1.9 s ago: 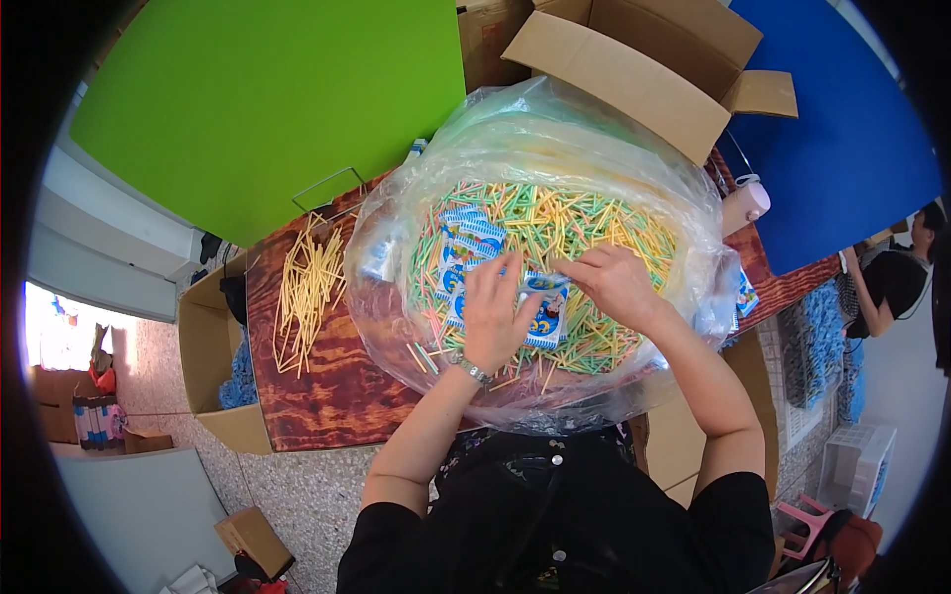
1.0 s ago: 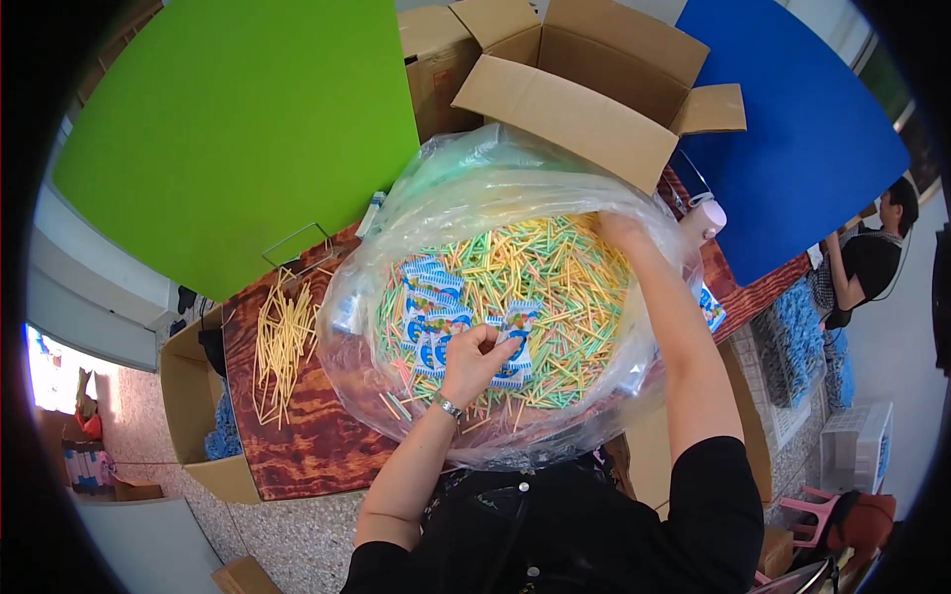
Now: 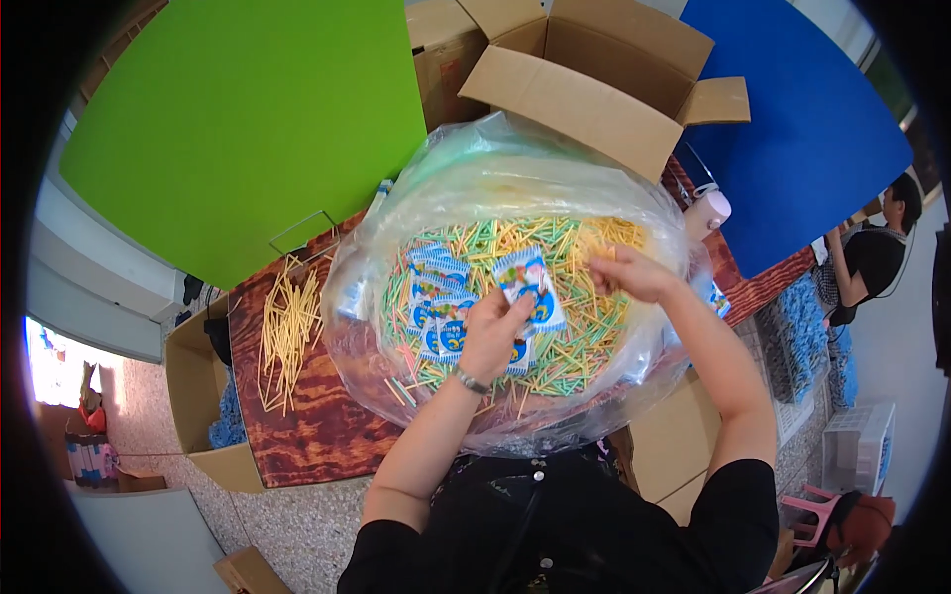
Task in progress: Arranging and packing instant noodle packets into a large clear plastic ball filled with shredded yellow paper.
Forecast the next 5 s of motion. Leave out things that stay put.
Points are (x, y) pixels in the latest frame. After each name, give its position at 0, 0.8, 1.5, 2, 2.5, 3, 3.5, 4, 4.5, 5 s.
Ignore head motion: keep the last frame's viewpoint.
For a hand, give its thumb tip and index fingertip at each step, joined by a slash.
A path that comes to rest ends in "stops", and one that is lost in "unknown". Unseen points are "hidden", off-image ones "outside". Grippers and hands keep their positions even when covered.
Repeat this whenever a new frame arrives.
blue and white CC packet: (528, 290) (529, 315) (511, 318) (511, 321) (502, 320) (508, 317) (496, 314) (448, 337) (454, 338) (463, 308)
bunch of yellow candy straws: (597, 255) (570, 280) (562, 296) (533, 302) (526, 297) (523, 298) (508, 294) hidden hidden hidden
left hand: (530, 300)/(533, 294) (531, 326)/(543, 312) (512, 328)/(497, 323) (497, 329)/(500, 318) (508, 323)/(499, 316) (507, 326)/(501, 300) (501, 330)/(485, 296) (456, 354)/(432, 320) (439, 359)/(419, 336) (465, 333)/(472, 308)
right hand: (594, 259)/(591, 270) (557, 281)/(544, 290) (568, 311)/(575, 299) (563, 303)/(570, 302) (575, 293)/(572, 289) (567, 294)/(563, 292) (545, 298)/(487, 259) (487, 337)/(475, 330) (479, 320)/(472, 309) (525, 313)/(530, 299)

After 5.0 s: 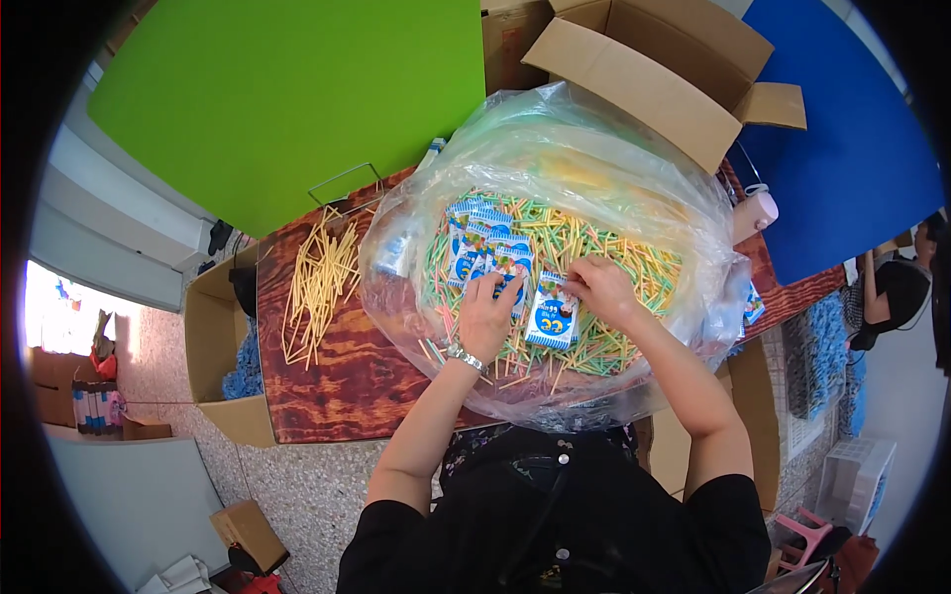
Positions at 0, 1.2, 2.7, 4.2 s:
blue and white CC packet: (553, 315) (560, 295) (564, 292) (556, 297)
left hand: (506, 302)/(517, 277) (560, 301)/(548, 306) (568, 312)/(554, 309) (541, 308)/(546, 293)
right hand: (568, 288)/(576, 274) (571, 290)/(573, 283) (650, 192)/(651, 192) (611, 296)/(615, 286)

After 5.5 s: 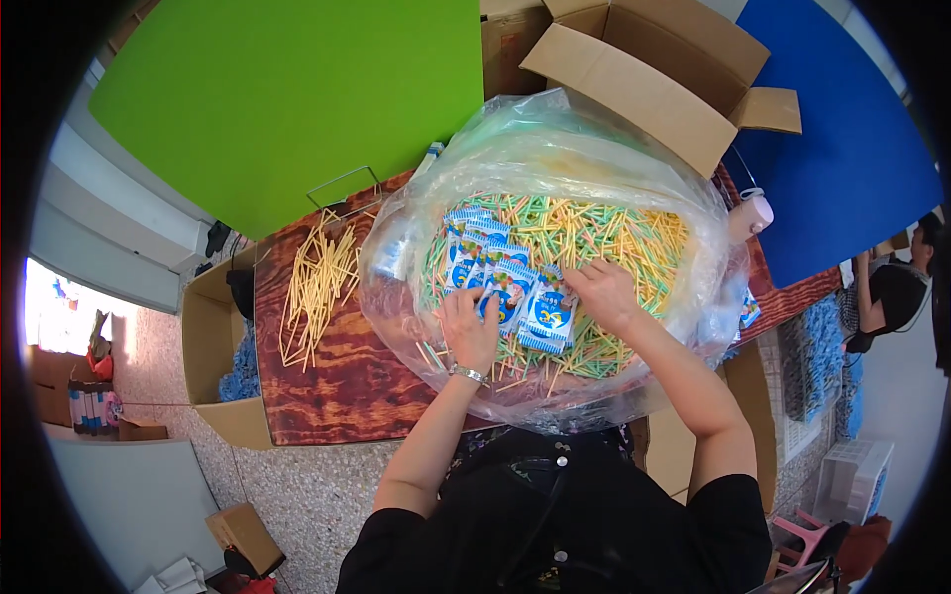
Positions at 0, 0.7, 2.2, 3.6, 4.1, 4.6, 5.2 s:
blue and white CC packet: (508, 293) (510, 271) stops
blue and white CC packet: (548, 313) (567, 293) (567, 285) (555, 296) (553, 304) stops
left hand: (495, 301)/(483, 298) (561, 296)/(548, 280) (551, 299)/(551, 294) (543, 305)/(540, 294) (536, 308)/(536, 296) stops
right hand: (579, 289)/(574, 281) (590, 281)/(588, 268) (645, 205)/(642, 203) (595, 299)/(614, 291) (603, 311)/(629, 308) (596, 309)/(623, 306) (589, 318)/(621, 319)

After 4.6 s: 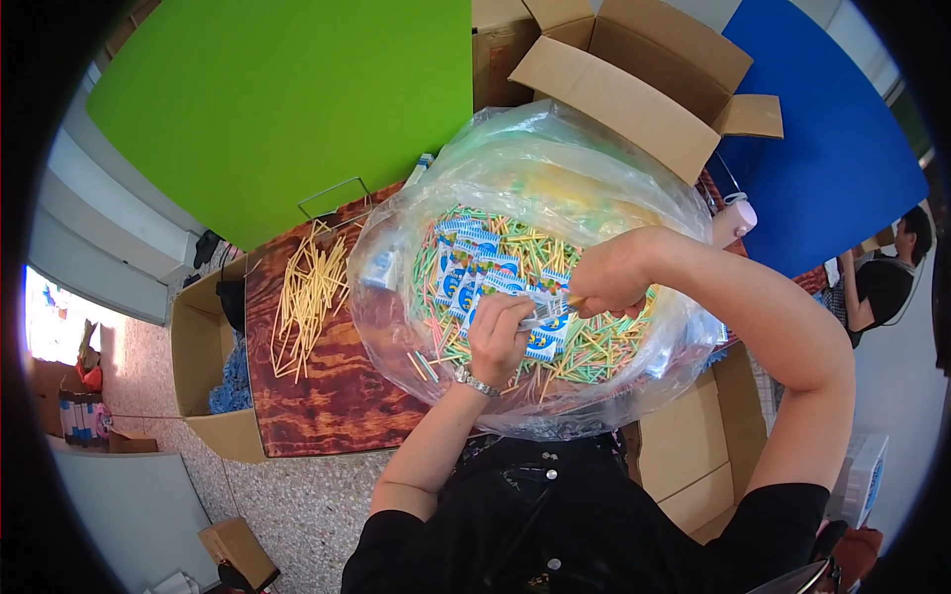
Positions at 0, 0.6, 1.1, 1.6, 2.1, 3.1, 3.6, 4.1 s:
blue and white CC packet: (545, 309) (546, 311) (534, 304) (542, 301) (533, 302) (534, 302) (521, 296) (525, 290)
bunch of yellow candy straws: (575, 300) (578, 301) (572, 294) (566, 287) (560, 279) (545, 284) (542, 275) (536, 274)
left hand: (524, 314)/(527, 306) (521, 312)/(524, 302) (531, 310)/(526, 302) (526, 305)/(525, 301) (521, 306)/(519, 301) (531, 309)/(529, 294) (527, 297)/(515, 293) (532, 296)/(523, 278)
right hand: (585, 315)/(611, 311) (578, 323)/(609, 323) (576, 278)/(577, 278) (587, 279)/(588, 278) (587, 291)/(606, 287) (572, 281)/(581, 279) (570, 269)/(554, 254) (563, 283)/(540, 248)

